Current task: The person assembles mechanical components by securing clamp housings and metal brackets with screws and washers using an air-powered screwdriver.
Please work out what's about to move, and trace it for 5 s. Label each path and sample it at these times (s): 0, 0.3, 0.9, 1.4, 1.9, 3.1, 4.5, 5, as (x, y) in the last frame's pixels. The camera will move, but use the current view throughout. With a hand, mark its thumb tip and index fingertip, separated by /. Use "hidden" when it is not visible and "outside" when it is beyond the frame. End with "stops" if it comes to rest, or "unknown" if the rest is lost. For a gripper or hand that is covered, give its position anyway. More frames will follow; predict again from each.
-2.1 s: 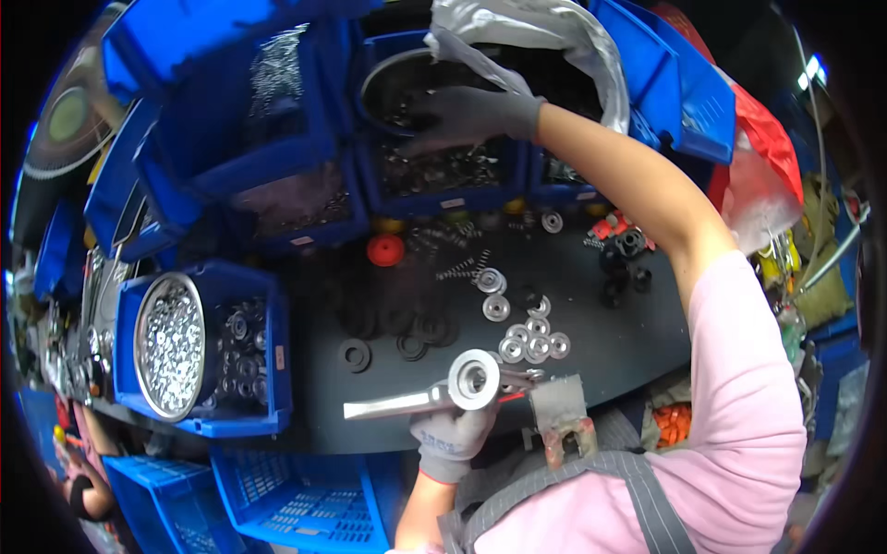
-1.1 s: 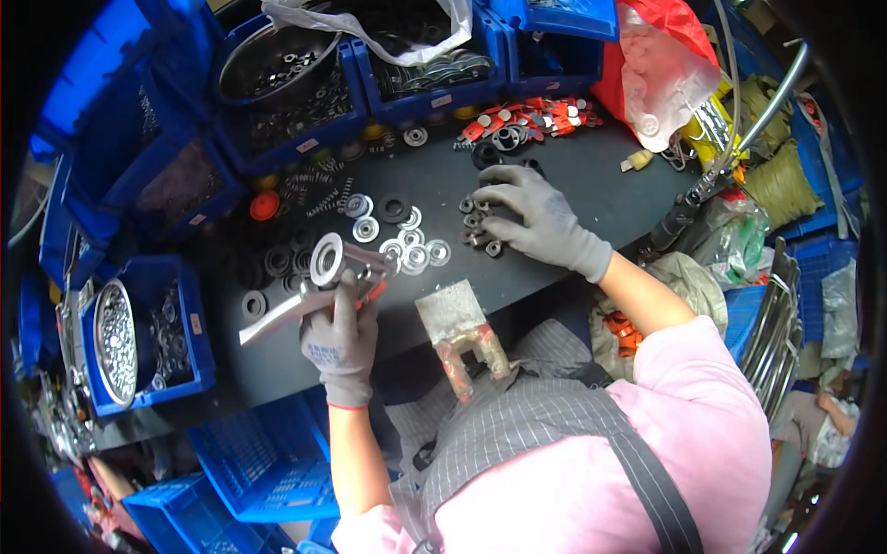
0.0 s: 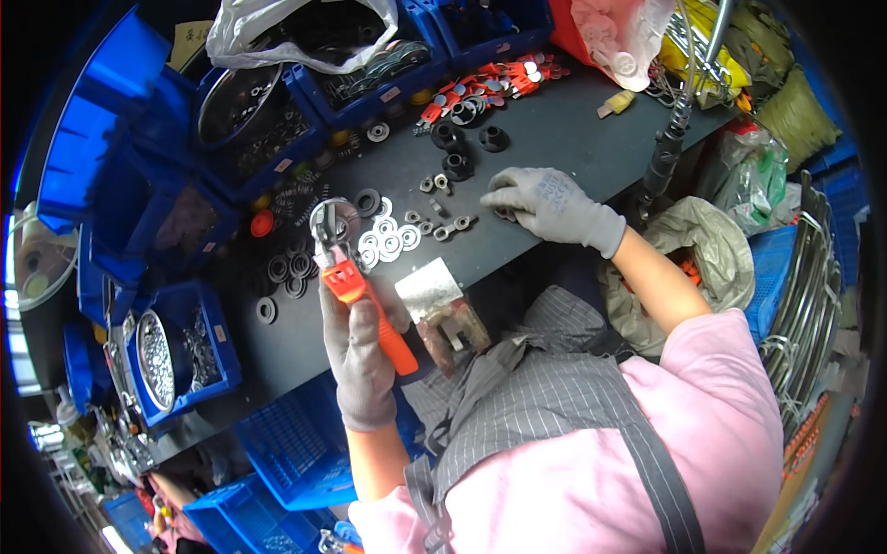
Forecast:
metal clamp housing with orange handle: (342, 270) (360, 262) (455, 214) (497, 206) (508, 205) (412, 209) (310, 312) (331, 328)
hooked steel rod: hidden hidden hidden hidden (664, 49) (595, 219) (470, 286) (507, 345)
left hand: (369, 301)/(360, 260) (351, 296)/(391, 243) (454, 271)/(463, 217) (511, 269)/(473, 208) (521, 260)/(476, 212) (436, 222)/(405, 168) (354, 326)/(287, 288) (377, 366)/(307, 328)
right hand: (507, 216)/(494, 202) (503, 223)/(511, 211) (472, 192)/(472, 186) (540, 202)/(540, 178) (675, 79)/(679, 82) (646, 254)/(605, 222) (472, 285)/(433, 267) (467, 322)/(417, 297)

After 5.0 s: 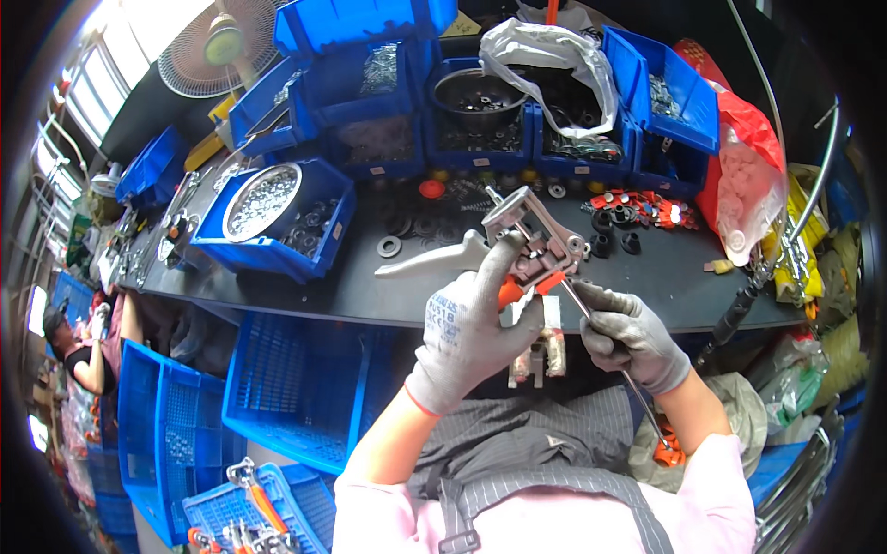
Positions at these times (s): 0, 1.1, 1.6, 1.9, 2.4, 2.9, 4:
metal clamp housing with orange handle: (524, 252) (539, 394) (532, 378) stops
black rubber washer: hidden (532, 228) (532, 228) (532, 228) (532, 228) (532, 228) (553, 359)
left hand: (526, 303)/(513, 238) (543, 434)/(558, 413) (492, 369)/(502, 368) (507, 206)/(500, 195) (529, 242)/(532, 223) (535, 369)/(551, 350) (543, 354)/(548, 345)
right hand: (595, 316)/(569, 285) (533, 398)/(530, 390) (686, 391)/(683, 385) (656, 428)/(672, 426) (670, 431)/(665, 430) (650, 427)/(645, 418) (663, 372)/(670, 359)

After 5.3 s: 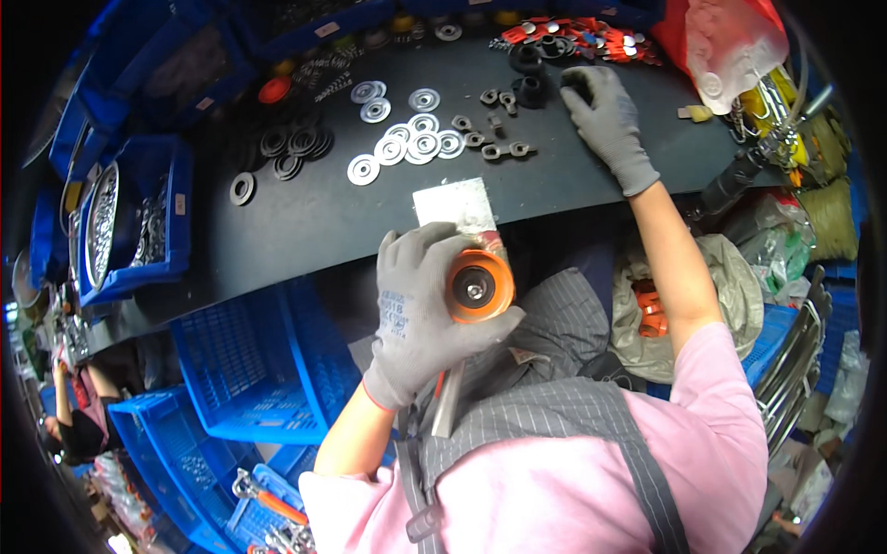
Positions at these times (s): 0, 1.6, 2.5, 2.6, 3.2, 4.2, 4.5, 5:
black air-powered screwdriver: (729, 184) (729, 184) (743, 180) (742, 188) (641, 203) (430, 268) (505, 262) (468, 258)
orange plastic cap: (478, 287) (513, 264) (471, 278) (471, 276) (486, 261) (497, 266) (493, 266) (487, 267)
black plastic flanged insert: (575, 83) (463, 269) (468, 276) stops
left hand: (499, 319)/(472, 243) (510, 302)/(473, 222) (490, 308)/(454, 243) (499, 302)/(464, 236) (506, 298)/(473, 227) stops
right hand: (568, 89)/(570, 71) (498, 303)/(480, 275) (705, 169)/(715, 163) (715, 180)/(721, 173) (616, 201)/(601, 62) (422, 287)/(404, 153) (436, 275)/(427, 141) (439, 268)/(419, 147)

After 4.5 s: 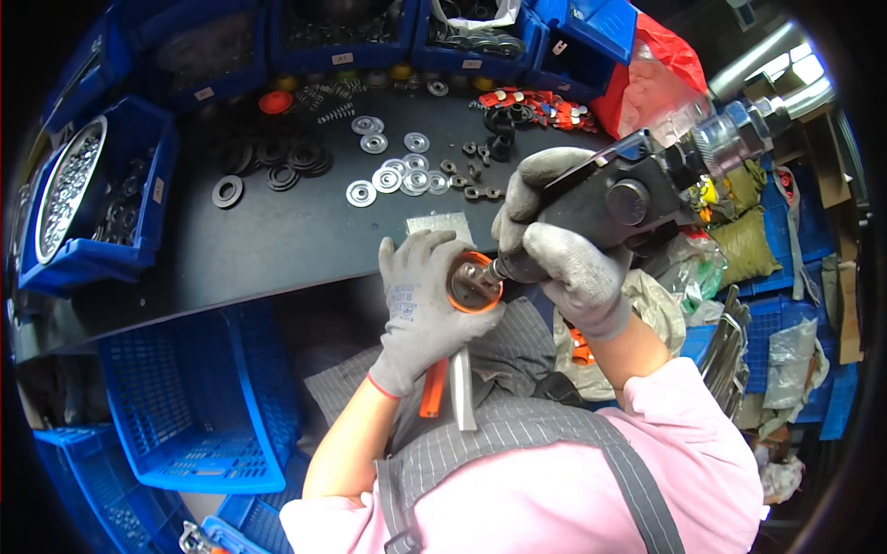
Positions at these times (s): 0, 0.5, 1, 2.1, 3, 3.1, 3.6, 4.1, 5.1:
metal clamp housing with orange handle: (463, 325) (463, 325) (463, 325) (531, 522) hidden hidden outside outside hidden
hooked steel rod: hidden hidden hidden (575, 383) hidden hidden outside hidden hidden
black air-powered screwdriver: (610, 205) (602, 198) (635, 168) (657, 215) stops
orange plastic cap: (474, 283) (470, 283) (469, 281) hidden hidden hidden outside outside hidden
left hand: (494, 312)/(463, 251) (489, 310)/(464, 250) (489, 316)/(466, 255) outside unknown
right hand: (517, 242)/(509, 156) (517, 239)/(501, 159) (553, 219)/(554, 139) (582, 289)/(591, 240) outside outside (334, 526)/(328, 527) (342, 469)/(335, 471) (428, 434)/(397, 422)

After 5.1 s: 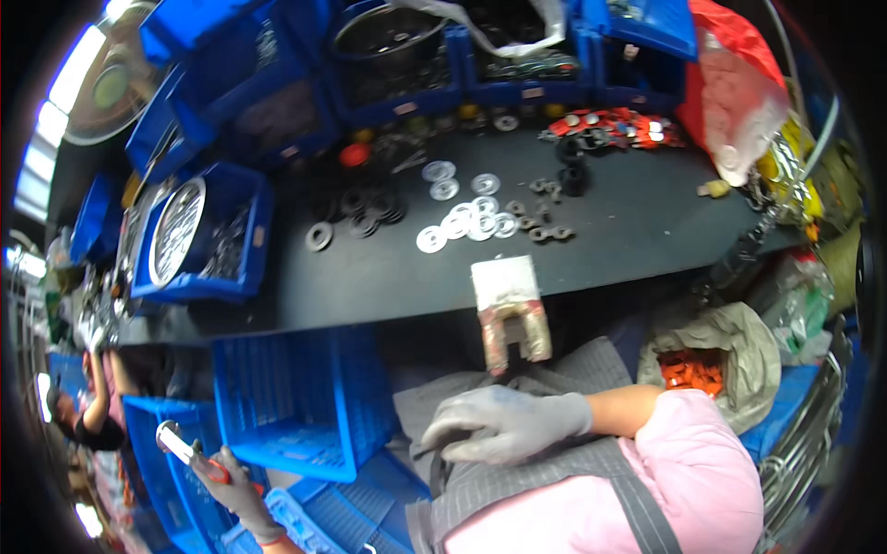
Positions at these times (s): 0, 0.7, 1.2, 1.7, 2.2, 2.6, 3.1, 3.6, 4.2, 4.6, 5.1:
metal clamp housing with orange handle: (197, 460) (369, 246) (356, 171) (414, 161) (450, 156) (409, 142) (490, 198) (545, 212) (523, 192) (533, 177) (517, 188)
small coil spring: hidden hidden hidden (469, 170) (484, 187) (483, 162) (532, 206) (573, 224) (535, 197) (545, 191) (524, 193)
left hand: (225, 462)/(199, 453) (355, 281)/(380, 230) (397, 219)/(364, 166) (457, 181)/(420, 132) (466, 193)/(447, 138) (439, 161)/(410, 128) (513, 204)/(501, 171) (563, 246)/(548, 211) (535, 214)/(528, 194) (542, 196)/(537, 181) (523, 195)/(521, 186)
right hand: (448, 462)/(430, 446) (529, 132)/(531, 122) (483, 125)/(491, 114) (486, 163)/(478, 172) (489, 202)/(487, 209) (496, 173)/(498, 162) (543, 220)/(542, 212) (592, 234)/(587, 231) (634, 140)/(634, 131) (633, 125)/(622, 115) (640, 130)/(626, 111)

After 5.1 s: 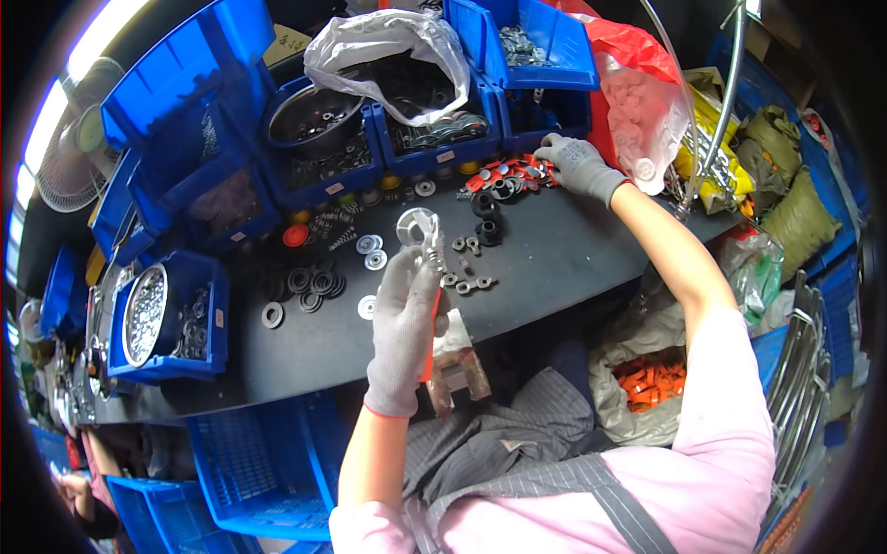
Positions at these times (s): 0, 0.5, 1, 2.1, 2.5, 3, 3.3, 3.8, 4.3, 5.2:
metal clamp housing with orange handle: (428, 256) (419, 259) (426, 263) (352, 309) (349, 320) (478, 311) (464, 281) (493, 297) (510, 298) (350, 310)
hooked steel rod: hidden hidden hidden hidden hidden hidden hidden (663, 159) (689, 293) (521, 322)
orange and metal release tab: hidden (533, 158) (462, 282) (344, 282) (337, 318) (474, 333) (472, 307) (502, 323) (521, 329) (354, 301)
left hand: (432, 262)/(434, 252) (431, 261)/(433, 252) (439, 272)/(425, 252) (358, 309)/(367, 262) (339, 340)/(375, 300) (504, 367)/(478, 309) (500, 326)/(454, 264) (483, 332)/(496, 281) (502, 335)/(516, 285) (374, 326)/(352, 279)
right hand: (553, 172)/(539, 156) (543, 170)/(547, 163) (481, 311)/(468, 283) (447, 289)/(435, 277) (471, 292)/(478, 284) (504, 308)/(495, 290) (697, 243)/(695, 235) (660, 178)/(664, 176) (688, 347)/(674, 358) (607, 358)/(564, 338)

